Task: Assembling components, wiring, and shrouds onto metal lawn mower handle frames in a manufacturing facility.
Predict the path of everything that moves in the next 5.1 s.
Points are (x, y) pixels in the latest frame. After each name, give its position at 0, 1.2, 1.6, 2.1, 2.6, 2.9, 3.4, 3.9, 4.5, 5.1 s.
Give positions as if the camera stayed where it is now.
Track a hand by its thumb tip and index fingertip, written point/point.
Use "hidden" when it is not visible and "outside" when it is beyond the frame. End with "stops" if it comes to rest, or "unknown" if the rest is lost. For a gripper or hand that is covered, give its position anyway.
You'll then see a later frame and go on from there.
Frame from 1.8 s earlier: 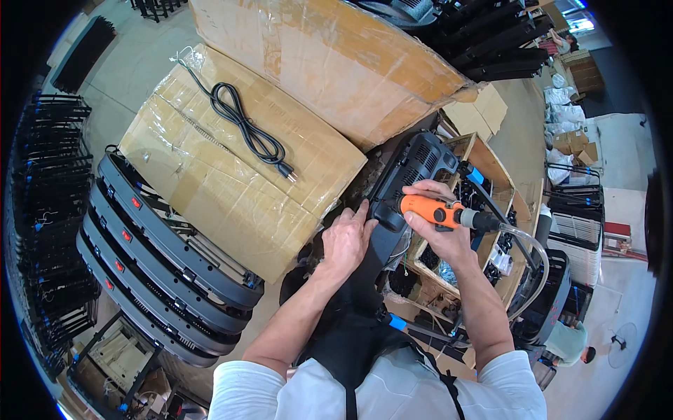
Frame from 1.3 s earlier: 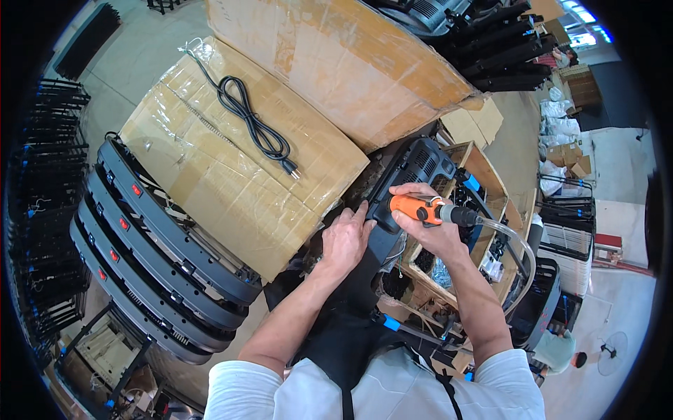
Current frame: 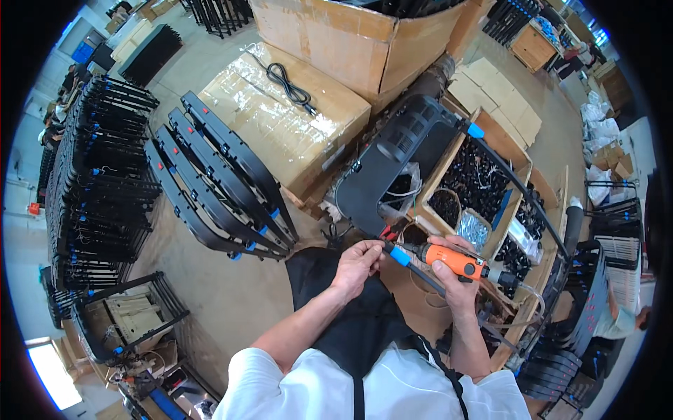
orange pneumatic screwdriver: (457, 264) (416, 282) (414, 267) (404, 257) (404, 253) (414, 254) (404, 254) (390, 243) (381, 234) (392, 222)
handful of small black screws: (376, 258) (368, 265) (358, 258) (346, 249) (333, 241) (349, 256) (358, 251) (360, 250) (348, 255) (351, 231)
left hand: (378, 246)/(384, 246) (371, 246)/(381, 255) (333, 204)/(331, 192) (346, 207)/(337, 191) (335, 223)/(346, 225) (351, 233)/(364, 242) (356, 224)/(369, 234) (357, 229)/(370, 235) (352, 235)/(361, 241) (350, 209)/(360, 215)
right hand: (436, 266)/(450, 237) (391, 278)/(412, 255) (391, 263)/(407, 239) (382, 255)/(391, 232) (382, 254)/(388, 233) (386, 254)/(401, 228) (378, 257)/(390, 229) (368, 245)/(376, 219) (359, 236)/(362, 217) (365, 226)/(379, 197)

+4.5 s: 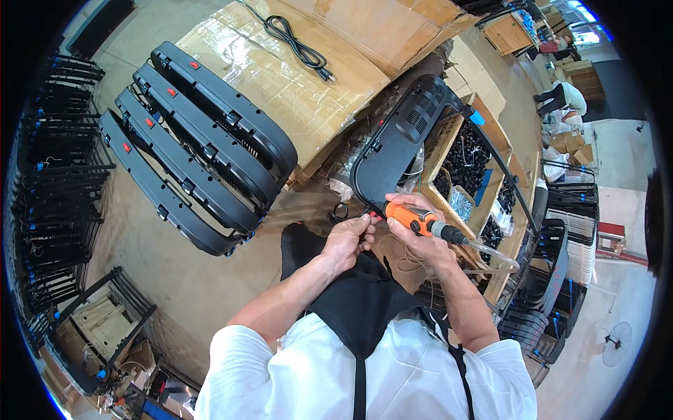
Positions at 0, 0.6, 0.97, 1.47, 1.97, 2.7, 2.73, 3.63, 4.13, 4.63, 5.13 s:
orange pneumatic screwdriver: (416, 220) (437, 212) (440, 192) (416, 159) (412, 159) (501, 156) (503, 155) (510, 108) (495, 102) (497, 109) (492, 106)
handful of small black screws: (363, 236) (366, 212) (373, 199) hidden hidden (417, 167) (422, 164) (462, 148) (451, 152) (446, 142) (447, 136)
left hand: (366, 215)/(375, 221) (365, 188)/(375, 194) (368, 172)/(382, 178) (378, 195)/(388, 202) (373, 195)/(384, 196) (419, 144)/(424, 155) (424, 139)/(429, 150) (462, 133)/(467, 138) (456, 138)/(458, 144) (447, 126)/(451, 134) (446, 116)/(452, 123)
right hand: (393, 222)/(395, 203) (410, 215)/(421, 184) (413, 196)/(423, 165) (390, 164)/(397, 139) (385, 164)/(387, 146) (483, 155)/(488, 134) (487, 154)/(492, 133) (497, 103)/(499, 94) (481, 102)/(482, 92) (482, 107)/(482, 98) (478, 106)/(478, 97)

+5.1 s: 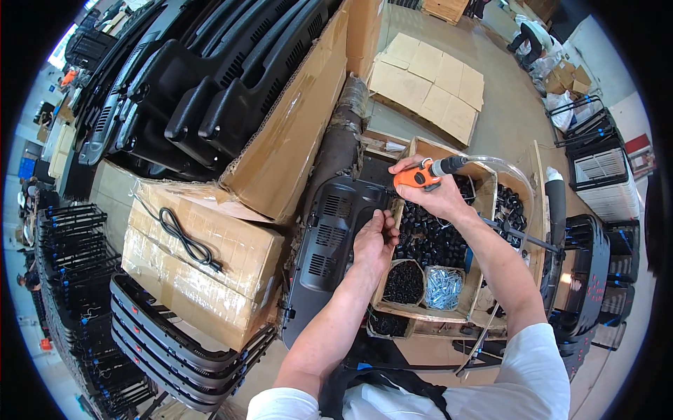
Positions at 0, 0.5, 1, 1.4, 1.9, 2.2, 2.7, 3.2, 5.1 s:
orange pneumatic screwdriver: (423, 175) (432, 182) (406, 156) (382, 154) (381, 153) (393, 159) (368, 180) (338, 173) outside
handful of small black screws: (386, 234) (380, 213) (387, 217) (382, 246) (368, 241) (362, 224) (345, 215) (367, 255) hidden
left hand: (376, 210)/(388, 212) (364, 192)/(375, 192) (373, 199)/(391, 197) (373, 228)/(385, 225) (357, 218)/(368, 221) (346, 205)/(358, 207) (326, 199)/(337, 196) (354, 242)/(366, 237) (405, 313)/(400, 313)
right hand: (399, 192)/(398, 172) (404, 197)/(404, 165) (381, 173)/(380, 144) (361, 173)/(360, 150) (361, 176)/(359, 156) (366, 180)/(364, 147) (343, 205)/(339, 168) (320, 198)/(317, 177) outside/(459, 414)

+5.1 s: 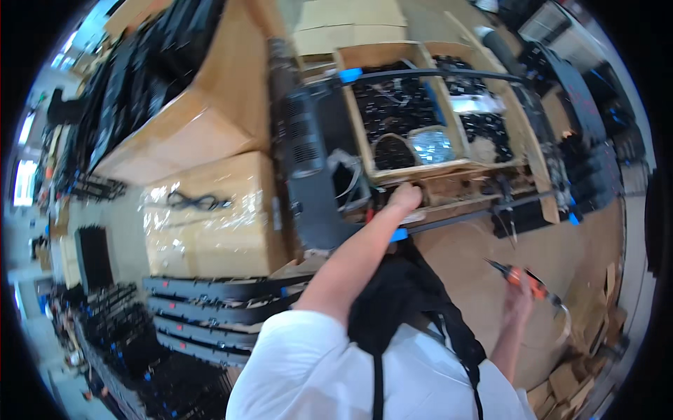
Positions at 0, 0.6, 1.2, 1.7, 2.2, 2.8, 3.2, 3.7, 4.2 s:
orange pneumatic screwdriver: (525, 280) (454, 196) stops
black handle frame with vented plastic shroud: (310, 168) (303, 175) (296, 173) (270, 172) (100, 341) (244, 350) (238, 335) (228, 337) (228, 337)
left hand: (414, 187)/(412, 194) (421, 216)/(401, 234) (418, 246)/(415, 252) (384, 257)/(395, 245) (240, 405)/(254, 397) (212, 349)/(208, 347) (208, 324)/(202, 323) (327, 359)/(329, 362) (322, 333)/(325, 335)
right hand: (525, 276)/(528, 268) (441, 235)/(439, 245) (376, 75)/(382, 76) (425, 6)/(442, 17) unknown

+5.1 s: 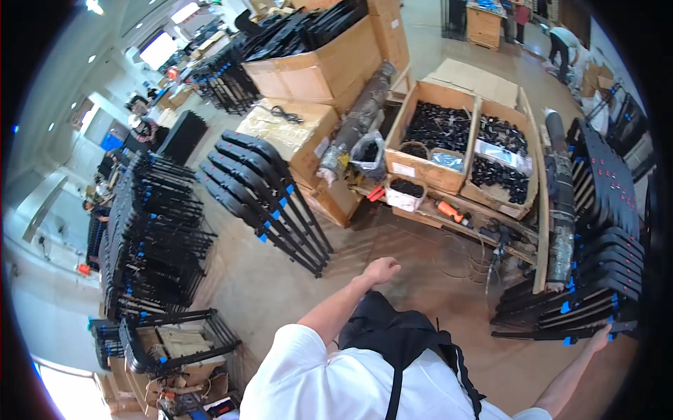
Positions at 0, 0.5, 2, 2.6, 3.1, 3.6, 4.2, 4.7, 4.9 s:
bare black handle frame with blue clips: (573, 333) (538, 352) (435, 148) (448, 187) stops
black pneumatic tool with blue hose fitting: (498, 239) (498, 239) (498, 239) (498, 239) (494, 231) (577, 251) (583, 248) (578, 246) (578, 243)
left hand: (397, 270)/(394, 267) (535, 371)/(526, 370) (332, 144)/(330, 148) (316, 144)/(308, 138) (419, 139)/(420, 140) (572, 227)/(571, 237) (576, 248)/(575, 252) (571, 250)/(570, 255) (572, 251)/(571, 257)
right hand: (601, 323)/(597, 322) (507, 395)/(497, 387) (549, 205)/(543, 209) (485, 259)/(489, 259) (484, 250)/(490, 250) (555, 263)/(551, 276) (561, 257)/(557, 272) (554, 258)/(550, 273) (553, 260)/(551, 269)

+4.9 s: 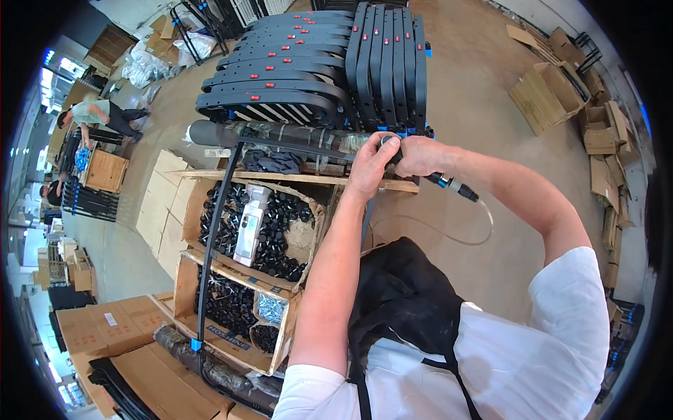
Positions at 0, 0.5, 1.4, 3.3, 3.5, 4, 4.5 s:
black pneumatic tool with blue hose fitting: (405, 155) (399, 151) (219, 118) (182, 256) stops
left hand: (396, 141)/(401, 140) (395, 129)/(399, 127) (207, 107)/(214, 104) (163, 250)/(167, 245) (164, 253)/(168, 248) (169, 256)/(173, 249) (164, 256)/(168, 248)
right hand: (404, 175)/(413, 172) (403, 165)/(413, 162) (225, 125)/(238, 121) (186, 260)/(195, 253) (187, 264)/(197, 255) (197, 261)/(207, 254) (197, 261)/(202, 254)

